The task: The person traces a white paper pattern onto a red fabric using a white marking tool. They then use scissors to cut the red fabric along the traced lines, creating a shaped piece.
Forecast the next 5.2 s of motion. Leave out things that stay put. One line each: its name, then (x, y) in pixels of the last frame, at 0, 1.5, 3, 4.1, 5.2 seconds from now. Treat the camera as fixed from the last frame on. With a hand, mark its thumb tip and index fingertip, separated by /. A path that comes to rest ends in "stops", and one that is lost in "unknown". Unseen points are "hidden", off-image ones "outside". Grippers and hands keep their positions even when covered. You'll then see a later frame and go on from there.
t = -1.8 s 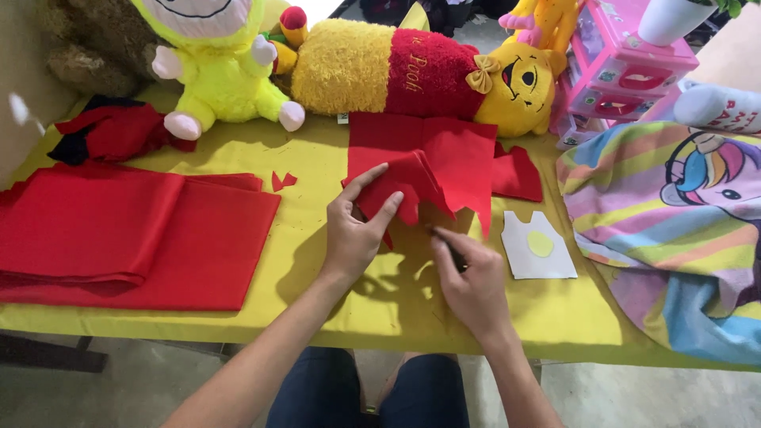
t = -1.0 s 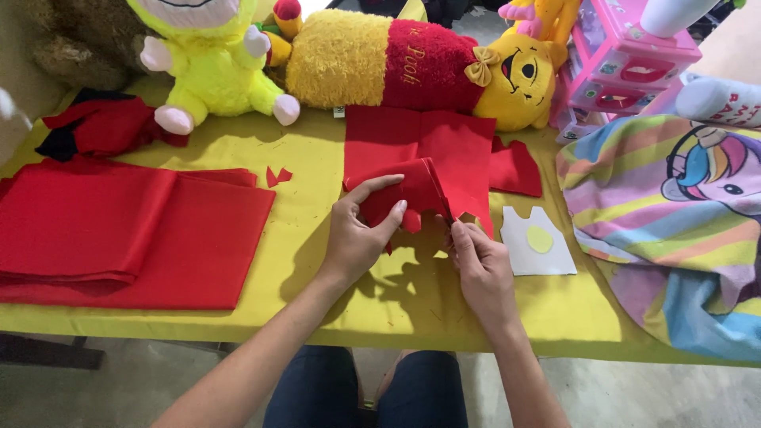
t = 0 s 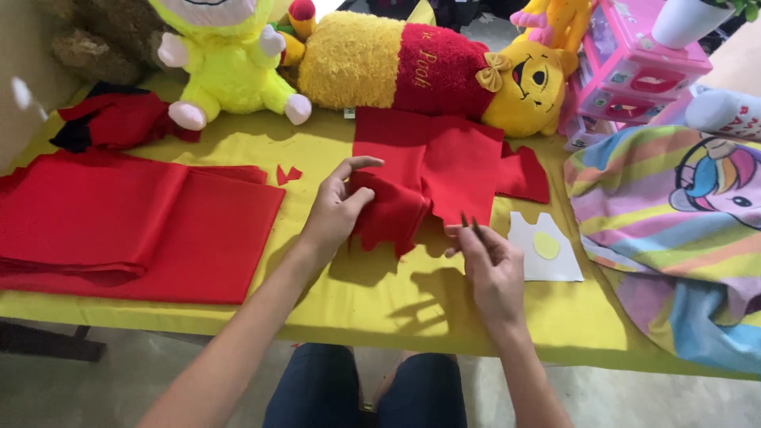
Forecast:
red fabric piece with traced white outline: (426, 174) (415, 175) (495, 215) (487, 216) (487, 213)
small black thread-snip scissors: (472, 233) (423, 227) (401, 238) (397, 227) (408, 216)
left hand: (370, 194)/(380, 161) (374, 239)/(363, 198) (378, 228)/(381, 182) (391, 231)/(385, 165) (401, 213)/(397, 157)
right hand: (462, 230)/(447, 232) (392, 228)/(399, 245) (411, 251)/(395, 271) (407, 235)/(391, 279) (418, 226)/(393, 241)

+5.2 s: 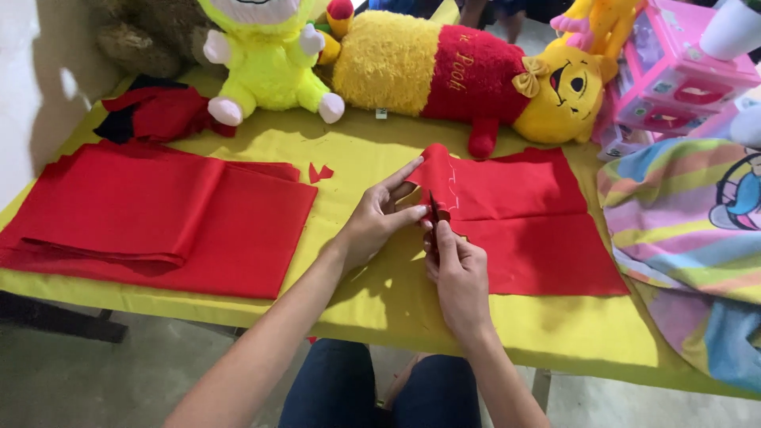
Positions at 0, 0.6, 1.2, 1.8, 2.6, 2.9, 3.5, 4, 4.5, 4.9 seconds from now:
left hand: (425, 213)/(422, 158) (427, 222)/(425, 161) (425, 218)/(418, 156) (428, 218)/(416, 153) (425, 217)/(413, 151) (416, 201)/(405, 151) (398, 176)/(383, 194) (376, 227)/(369, 217) (403, 205)/(402, 194) (413, 204)/(414, 184)
right hand: (443, 228)/(418, 242) (445, 229)/(420, 251) (447, 225)/(422, 248) (446, 225)/(423, 246) (446, 226)/(422, 246) (453, 217)/(429, 248) (444, 226)/(418, 221) (446, 225)/(420, 220) (451, 224)/(421, 222) (448, 223)/(422, 246)

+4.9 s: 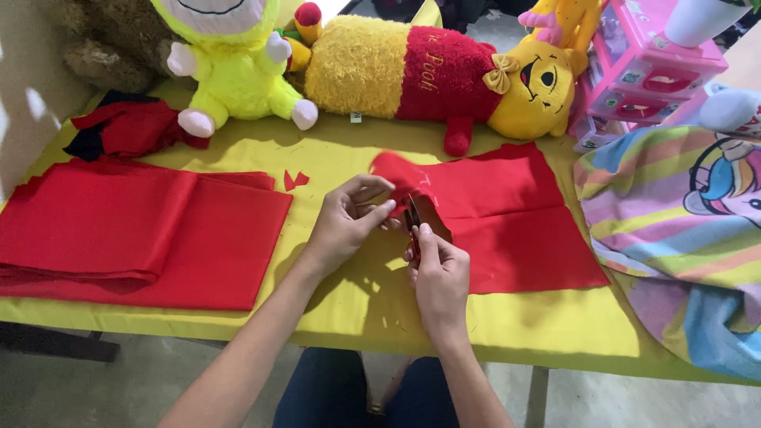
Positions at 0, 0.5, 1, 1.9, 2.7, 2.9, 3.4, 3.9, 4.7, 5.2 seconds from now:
small black thread-snip scissors: (414, 221) (423, 228) (425, 232) (437, 225) (432, 222) stops
left hand: (392, 207)/(392, 187) (400, 211)/(390, 160) (404, 219)/(398, 164) (414, 229)/(409, 173) (418, 225)/(407, 180) (418, 224)/(405, 180) (413, 218)/(397, 181) (420, 221)/(401, 179) stops
right hand: (426, 225)/(400, 249) (431, 234)/(418, 267) (435, 238)/(419, 274) (454, 232)/(426, 249) (442, 227)/(417, 260) (441, 231)/(419, 262) (440, 231)/(420, 260) (442, 231)/(424, 260) (440, 234)/(423, 260) (440, 235)/(418, 251)

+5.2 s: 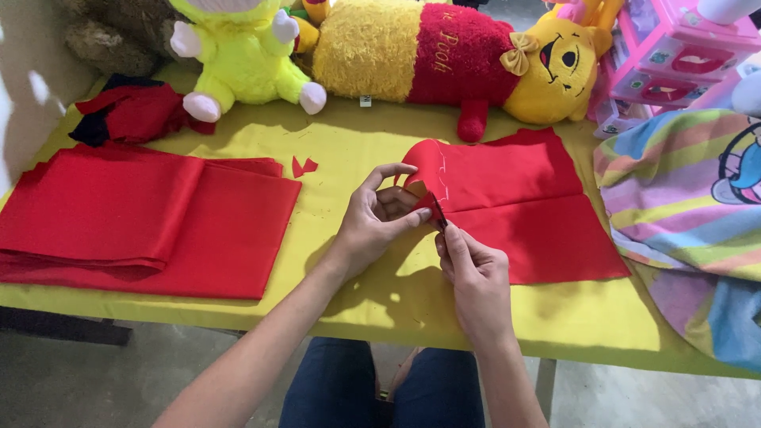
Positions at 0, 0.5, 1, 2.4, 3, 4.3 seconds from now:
left hand: (430, 218)/(412, 171) (430, 222)/(416, 172) (429, 226)/(417, 174) (403, 178)/(411, 168) (420, 193)/(414, 165) (416, 209)/(405, 155)
right hand: (453, 229)/(429, 245) (451, 228)/(430, 248) (455, 225)/(433, 251) (449, 225)/(429, 255) (448, 227)/(429, 256) (443, 239)/(434, 224)

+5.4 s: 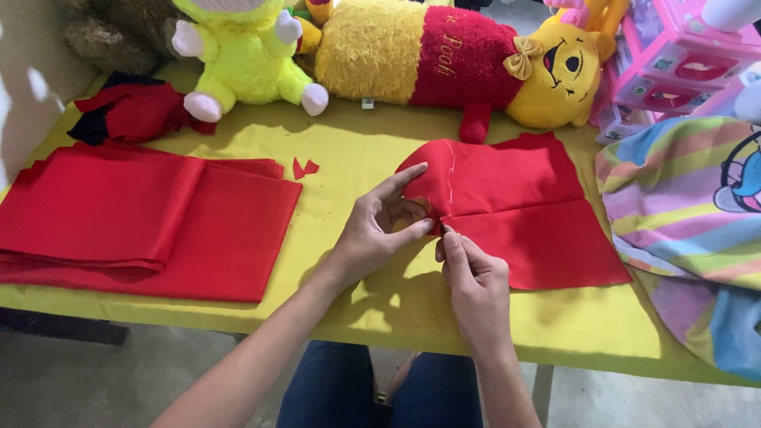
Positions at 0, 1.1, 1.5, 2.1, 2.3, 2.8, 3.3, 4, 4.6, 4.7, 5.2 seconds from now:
red fabric piece with traced white outline: (511, 208) (512, 207) (511, 208) (510, 207) (510, 207) (510, 209) (512, 209) (510, 207) (512, 208) (511, 208) (444, 159)
small black thread-snip scissors: (441, 227) (447, 227) (448, 227) (450, 223) (449, 224) (449, 227) (450, 227) (450, 222) (449, 223) (446, 222) (421, 184)
left hand: (430, 232)/(423, 168) (440, 232)/(424, 163) (440, 234)/(423, 163) (438, 233)/(421, 161) (438, 235)/(422, 160) (438, 237)/(423, 161) (442, 239)/(426, 161) (423, 211)/(416, 158) (409, 193)/(371, 146) (404, 198)/(373, 152) (363, 212)/(349, 183)
right hand: (452, 235)/(435, 268) (457, 232)/(438, 259) (456, 234)/(435, 254) (460, 237)/(438, 252) (460, 237)/(438, 252) (458, 234)/(438, 257) (458, 235)/(436, 251) (463, 239)/(438, 244) (461, 236)/(439, 229) (458, 231)/(436, 221) (395, 199)/(394, 196)

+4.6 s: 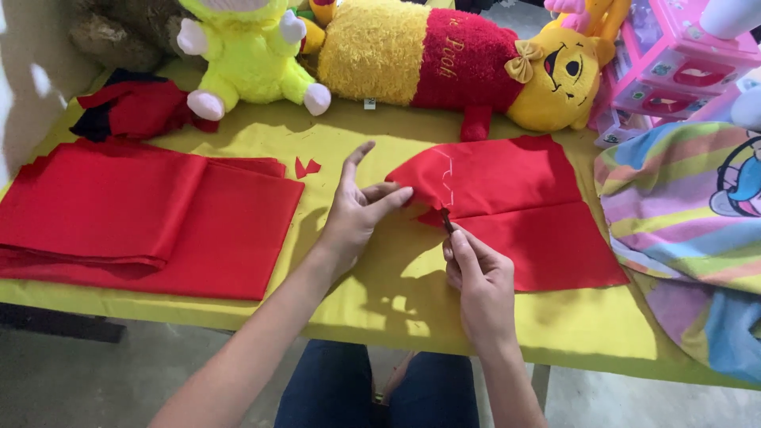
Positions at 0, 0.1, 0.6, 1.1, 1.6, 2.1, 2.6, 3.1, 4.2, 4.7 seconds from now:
red fabric piece with traced white outline: (510, 210) (509, 210) (445, 162) (446, 194) (454, 190) (450, 192) stops
small black thread-snip scissors: (448, 225) (445, 224) (421, 186) (484, 216) (463, 229) (502, 236) (471, 228) (476, 256) (469, 256) (466, 259)
left hand: (409, 195)/(372, 148) (404, 199)/(374, 154) (365, 213)/(351, 184) (400, 253)/(408, 234) (425, 249)/(403, 171) (407, 234)/(408, 207) (410, 232)/(413, 212) (413, 239)/(416, 204) (415, 245)/(428, 212) (412, 250)/(429, 219)
right hand: (460, 237)/(438, 230) (457, 233)/(435, 223) (395, 200)/(395, 198) (444, 239)/(466, 245) (428, 251)/(445, 246) (438, 240)/(477, 262) (450, 228)/(453, 234) (460, 259)/(450, 248) (460, 256)/(448, 244) (457, 260)/(441, 254)

